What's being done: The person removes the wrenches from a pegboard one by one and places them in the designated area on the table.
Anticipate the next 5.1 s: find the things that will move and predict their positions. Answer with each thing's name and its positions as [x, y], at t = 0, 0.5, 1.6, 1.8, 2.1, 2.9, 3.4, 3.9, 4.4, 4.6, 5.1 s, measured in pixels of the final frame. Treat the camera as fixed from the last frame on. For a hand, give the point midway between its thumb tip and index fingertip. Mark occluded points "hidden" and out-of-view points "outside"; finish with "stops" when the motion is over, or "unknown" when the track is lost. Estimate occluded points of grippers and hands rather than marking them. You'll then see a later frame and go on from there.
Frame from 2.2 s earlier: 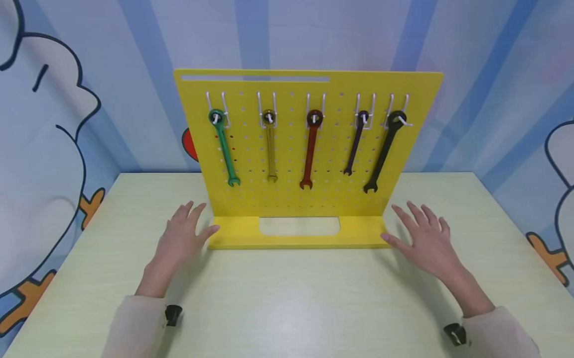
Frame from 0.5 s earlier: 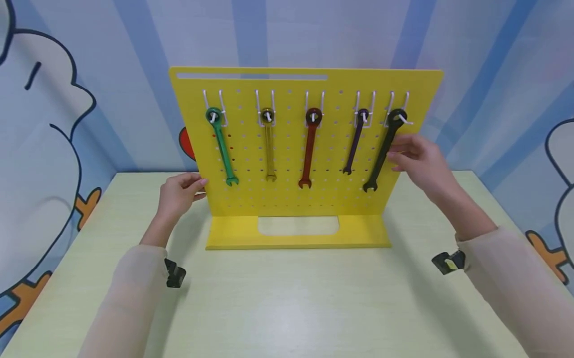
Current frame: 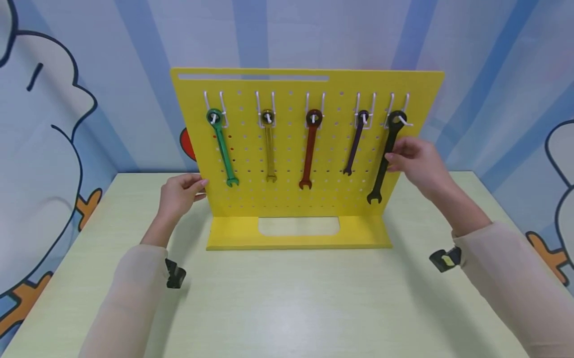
large black wrench: [387, 157] [391, 164] [383, 197] [369, 214] [345, 235] [285, 269] [253, 293] [233, 304] [228, 304] stops
right hand: [380, 157] [385, 161] [375, 190] [363, 205] [340, 221] [284, 249] [256, 269] [238, 279] stops

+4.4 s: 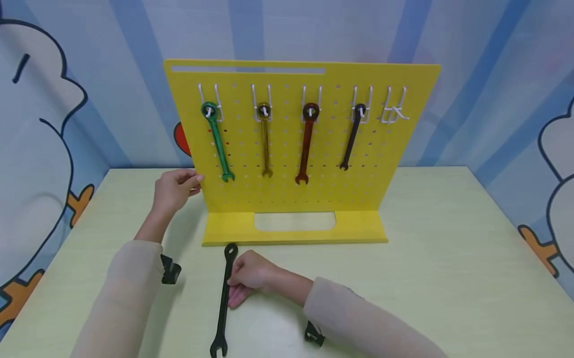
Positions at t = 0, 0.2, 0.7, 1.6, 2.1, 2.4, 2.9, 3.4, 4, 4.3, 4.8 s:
small purple wrench: [352, 137] [352, 137] [352, 137] [352, 137] [352, 137] [352, 137] [352, 137] [352, 137] [353, 141] [353, 144] [355, 148]
right hand: [233, 276] [233, 276] [234, 275] [261, 229] [292, 198] [316, 178] [345, 156] [349, 146] [347, 146] [347, 148] [348, 151]

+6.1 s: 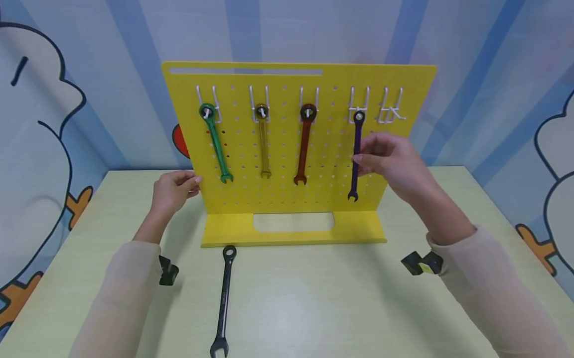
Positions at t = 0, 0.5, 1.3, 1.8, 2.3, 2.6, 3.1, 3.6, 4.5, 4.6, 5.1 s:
small purple wrench: [356, 156] [349, 161] [309, 216] [286, 251] [271, 278] [266, 281] [259, 282] stops
right hand: [349, 157] [343, 162] [305, 210] [284, 242] [270, 266] [266, 271] [259, 270] [257, 271] [259, 267] [259, 264] [267, 241]

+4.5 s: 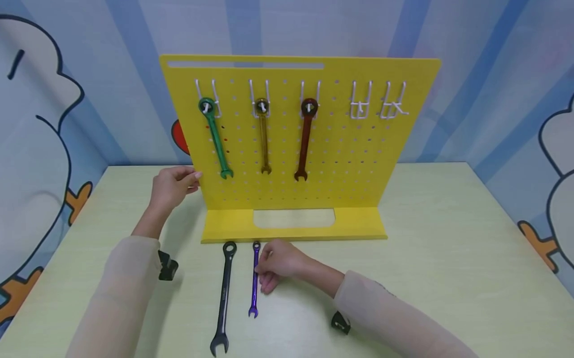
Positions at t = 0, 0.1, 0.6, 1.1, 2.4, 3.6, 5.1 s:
red wrench: [305, 139] [305, 139] [305, 139] [305, 139] [304, 141] [310, 150] [314, 161]
right hand: [259, 264] [259, 261] [267, 238] [286, 198] [304, 152] [306, 158] [312, 170]

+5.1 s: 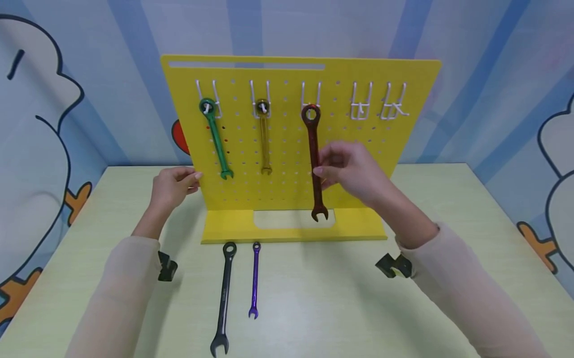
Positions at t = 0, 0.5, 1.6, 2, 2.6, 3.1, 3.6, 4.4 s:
red wrench: [315, 162] [317, 178] [299, 253] [294, 274] [290, 288] stops
right hand: [312, 170] [314, 184] [296, 247] [292, 264] [289, 277] [286, 280] [287, 279] [290, 272]

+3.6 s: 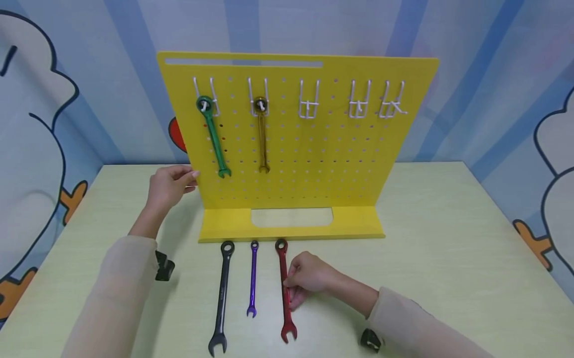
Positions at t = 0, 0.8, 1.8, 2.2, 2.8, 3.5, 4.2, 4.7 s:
right hand: [286, 278] [288, 271] [284, 231] [282, 214] [279, 184] [270, 156] [266, 149] [263, 148]

